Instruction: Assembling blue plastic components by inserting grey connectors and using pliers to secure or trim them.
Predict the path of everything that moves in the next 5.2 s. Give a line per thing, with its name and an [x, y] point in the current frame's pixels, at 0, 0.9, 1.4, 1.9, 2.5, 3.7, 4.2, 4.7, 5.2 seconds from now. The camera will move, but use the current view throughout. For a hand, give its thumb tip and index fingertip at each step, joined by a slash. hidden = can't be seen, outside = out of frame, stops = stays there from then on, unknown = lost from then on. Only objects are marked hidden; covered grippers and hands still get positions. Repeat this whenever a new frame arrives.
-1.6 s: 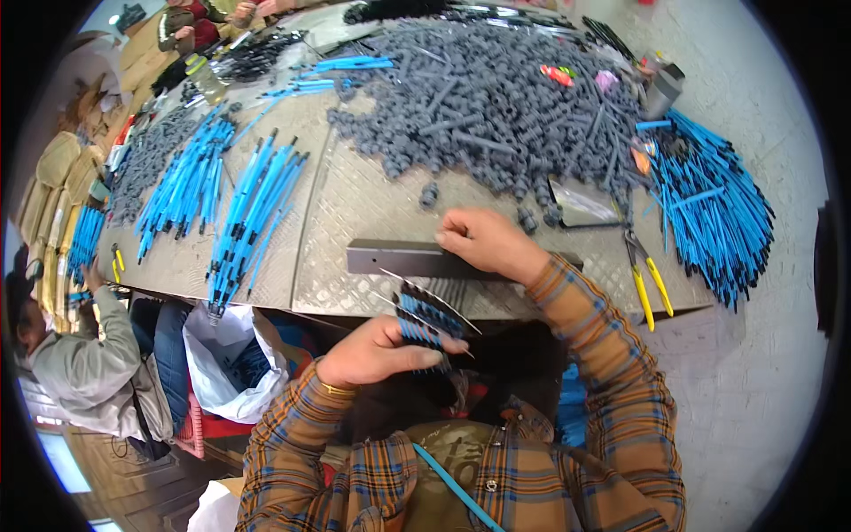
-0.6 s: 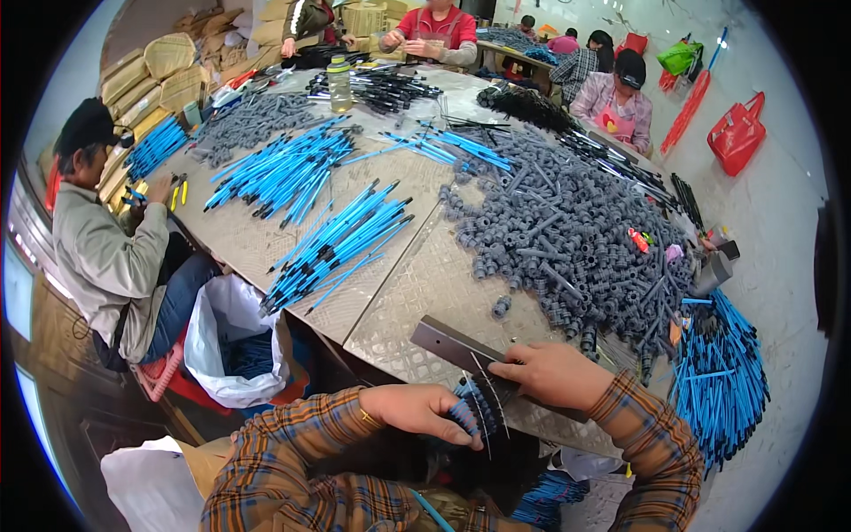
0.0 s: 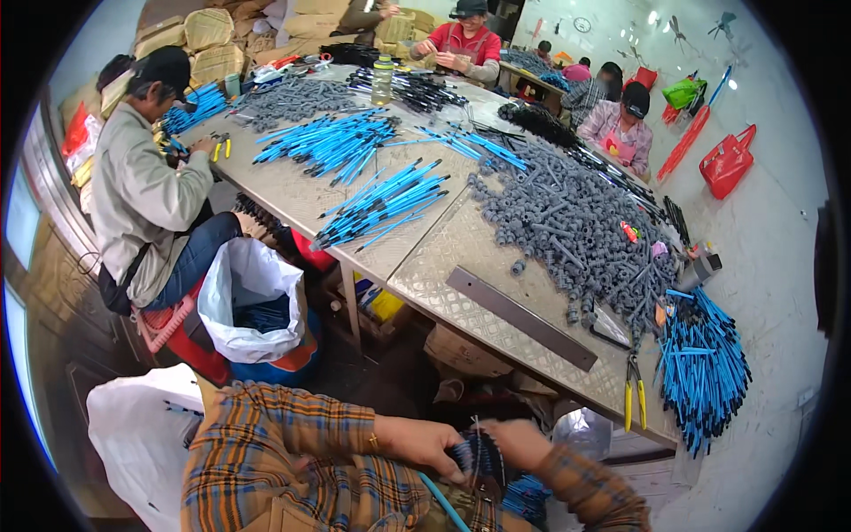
bundle of blue rods with black wired tips: [479, 459] [471, 465] [471, 427] [456, 411] [459, 407] [469, 419] [469, 412] [462, 411] [456, 428]
grey plastic connector: [519, 267] [519, 267] [519, 267] [519, 267] [519, 267] hidden [487, 343] [465, 359] [466, 366]
left hand: [455, 481]/[465, 483] [498, 488]/[510, 482] [491, 429]/[493, 422] [472, 404]/[479, 363] [458, 361]/[464, 353] [524, 275]/[519, 266] [496, 325]/[496, 329] [483, 344]/[475, 344] [472, 384]/[473, 363]
right hand: [488, 444]/[479, 437] [441, 487]/[433, 460] [434, 435]/[463, 403] [449, 404]/[447, 401] [450, 396]/[444, 395] [468, 404]/[460, 403] [465, 398]/[459, 395] [456, 395]/[450, 393] [452, 408]/[448, 405]

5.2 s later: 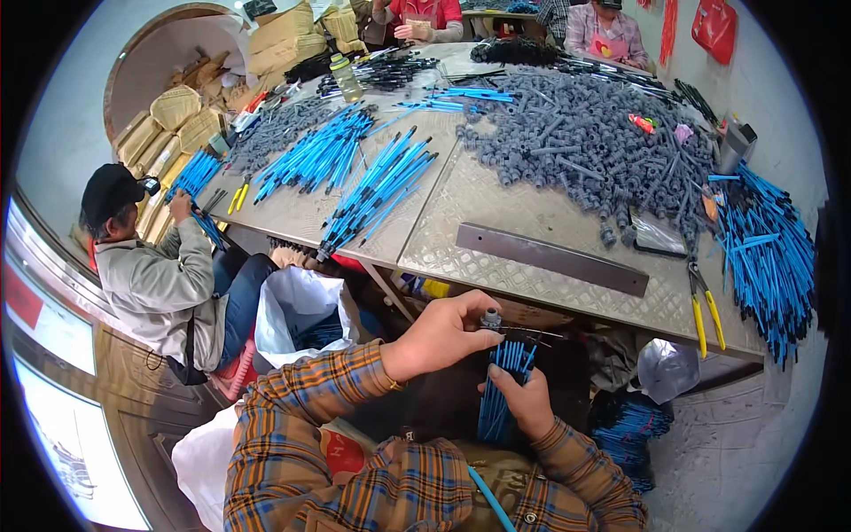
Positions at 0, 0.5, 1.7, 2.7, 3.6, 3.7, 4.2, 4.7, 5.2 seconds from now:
bundle of blue rods with black wired tips: [504, 390] [503, 371] [506, 370] [507, 380] [518, 383] [518, 383] [526, 387] [523, 378] [527, 376]
grey plastic connector: [491, 321] [490, 304] [495, 308] [497, 326] [499, 327] [500, 326] [505, 332] [506, 314] [502, 315]
left hand: [499, 338]/[497, 316] [486, 332]/[497, 296] [494, 332]/[499, 301] [495, 333]/[515, 313] [500, 350]/[516, 332] [502, 350]/[517, 332] [508, 349]/[526, 331] [517, 335]/[527, 322] [511, 330]/[524, 303]
right hand: [493, 369]/[492, 367] [490, 362]/[489, 358] [498, 351]/[485, 355] [500, 364]/[479, 376] [517, 371]/[503, 362] [516, 371]/[503, 362] [523, 375]/[512, 372] [511, 366]/[511, 361] [527, 356]/[523, 369]

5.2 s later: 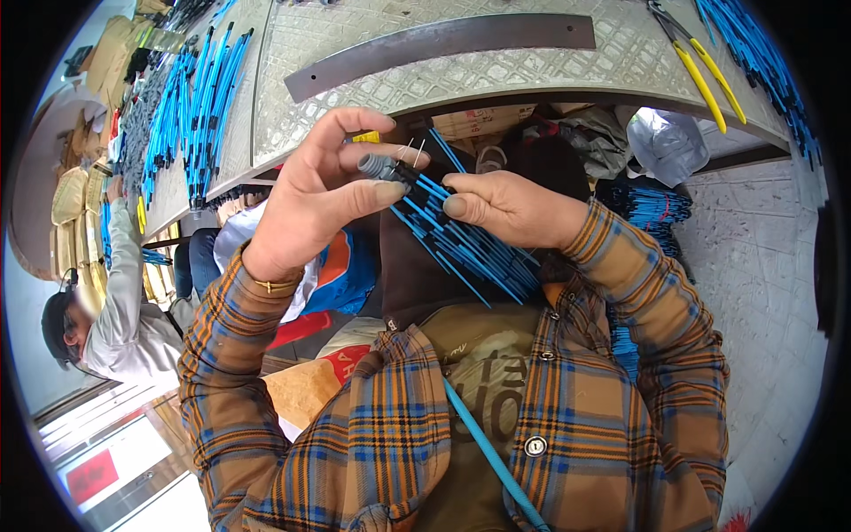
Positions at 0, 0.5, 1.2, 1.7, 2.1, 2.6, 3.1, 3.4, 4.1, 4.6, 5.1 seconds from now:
bundle of blue rods with black wired tips: [463, 237] [456, 237] [452, 239] [449, 240] [444, 251] [442, 260] [458, 259] [460, 256] [488, 249] [486, 258] [489, 249]
grey plastic connector: [379, 166] [389, 160] [379, 163] [355, 165] [353, 193] [397, 226] [426, 230] [424, 215] [462, 206] [464, 216] [467, 202]
left hand: [394, 185]/[401, 134] [414, 164]/[419, 154] [406, 170]/[416, 157] [363, 169]/[399, 150] [398, 184]/[391, 177] [429, 217]/[423, 211] [463, 231]/[450, 223] [465, 221]/[448, 213] [494, 210]/[482, 198] [498, 221]/[478, 209] [498, 204]/[478, 192]
right hand: [445, 209]/[463, 219] [444, 206]/[463, 205] [445, 221]/[458, 194] [430, 209]/[434, 199] [426, 226]/[437, 214] [456, 242]/[462, 231] [459, 220]/[453, 203] [458, 221]/[457, 208] [481, 189]/[496, 192] [496, 205]/[495, 200] [497, 208]/[501, 197]

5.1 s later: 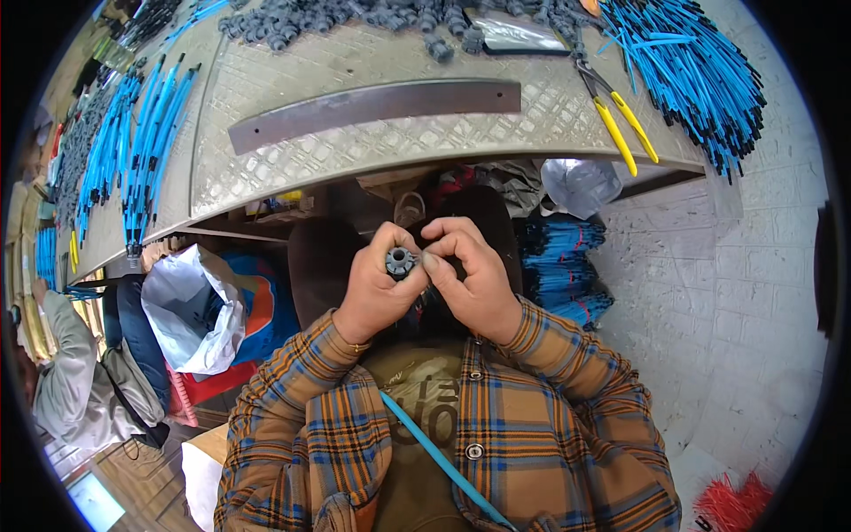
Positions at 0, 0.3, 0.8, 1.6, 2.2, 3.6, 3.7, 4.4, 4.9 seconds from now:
bundle of blue rods with black wired tips: [420, 303] [426, 298] [423, 291] [444, 279] [398, 303] [409, 310] [409, 310] [412, 301] [413, 297]
grey plastic connector: [399, 262] [411, 269] [410, 263] [428, 258] [376, 254] [383, 278] [383, 278] [376, 301] [380, 294]
yellow-handled pliers: [614, 114] [614, 114] [614, 114] [614, 114] [623, 113] [456, 244] [458, 244] [467, 313] [472, 308]
left hand: [427, 262]/[409, 253] [432, 268]/[419, 257] [433, 266]/[415, 251] [449, 267]/[436, 255] [406, 256]/[392, 252] [414, 287]/[401, 276] [415, 287]/[402, 277] [420, 353]/[412, 296] [423, 333]/[412, 286]
right hand: [428, 268]/[431, 257] [437, 266]/[445, 261] [426, 275]/[432, 267] [491, 212]/[494, 201] [627, 134]/[627, 145] [497, 229]/[481, 212] [499, 232]/[488, 217] [509, 366]/[470, 327] [505, 356]/[472, 341]

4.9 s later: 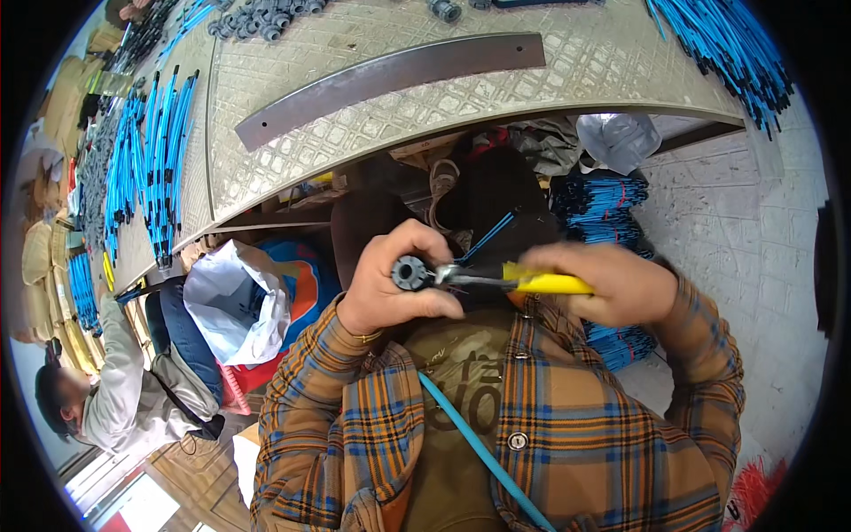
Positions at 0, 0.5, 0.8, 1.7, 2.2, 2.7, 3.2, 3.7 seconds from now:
bundle of blue rods with black wired tips: [445, 273] [453, 275] [443, 276] [451, 279] [454, 277] [417, 289] [413, 280] [423, 278]
grey plastic connector: [410, 273] [420, 281] [407, 280] [415, 288] [413, 279] [353, 264] [369, 265] [381, 251]
yellow-handled pliers: [512, 279] [513, 305] [502, 291] [507, 300] [512, 300] [471, 216] [437, 247] [480, 269]
left hand: [458, 311]/[444, 260] [466, 321]/[453, 266] [460, 316]/[443, 269] [463, 320]/[467, 282] [467, 303]/[465, 270] [350, 282]/[387, 183] [429, 293]/[410, 232] [431, 268]/[417, 246]
right hand: [549, 331]/[515, 314] [536, 324]/[520, 319] [536, 316]/[515, 271] [542, 306]/[544, 319] [538, 321]/[538, 320] [479, 268]/[474, 250] [436, 268]/[437, 251] [509, 303]/[489, 275]

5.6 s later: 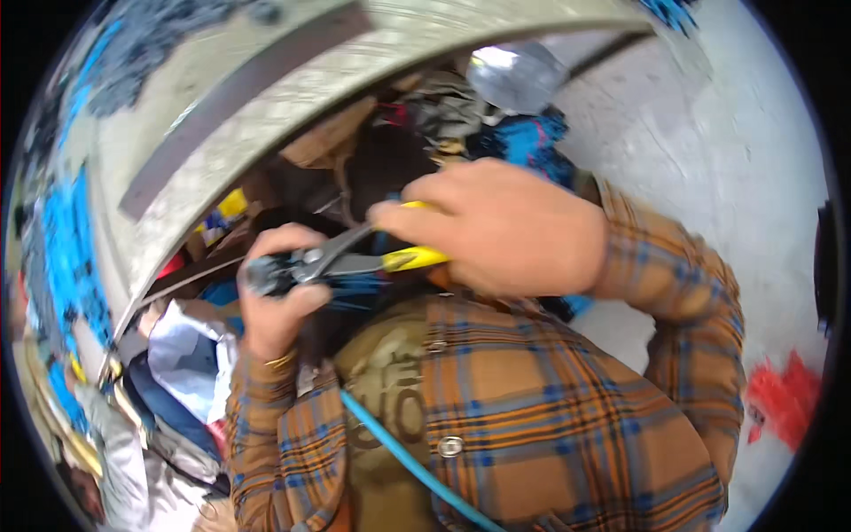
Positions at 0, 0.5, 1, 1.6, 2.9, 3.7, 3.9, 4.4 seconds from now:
bundle of blue rods with black wired tips: [339, 286] [337, 282] [348, 279] [352, 287] [330, 284] [383, 291] [403, 294] [271, 282]
grey plastic connector: [263, 275] [295, 272] [311, 269] [309, 270] [262, 254] [374, 233] [421, 245] hidden
yellow-handled pliers: [375, 247] [413, 272] [424, 286] [410, 292] [363, 241] outside stops
left hand: [330, 305]/[317, 246] [354, 310]/[340, 246] [359, 301]/[346, 254] [357, 319]/[355, 251] [326, 267]/[307, 199] [412, 261]/[416, 184] [442, 281]/[463, 231] [101, 318]/[106, 261]
right hand: [443, 277]/[395, 229] [450, 295]/[423, 275] [461, 306]/[430, 299] [439, 295]/[451, 315] [423, 264]/[410, 221] [486, 97]/[491, 41] [476, 170]/[473, 125] [379, 280]/[336, 191]

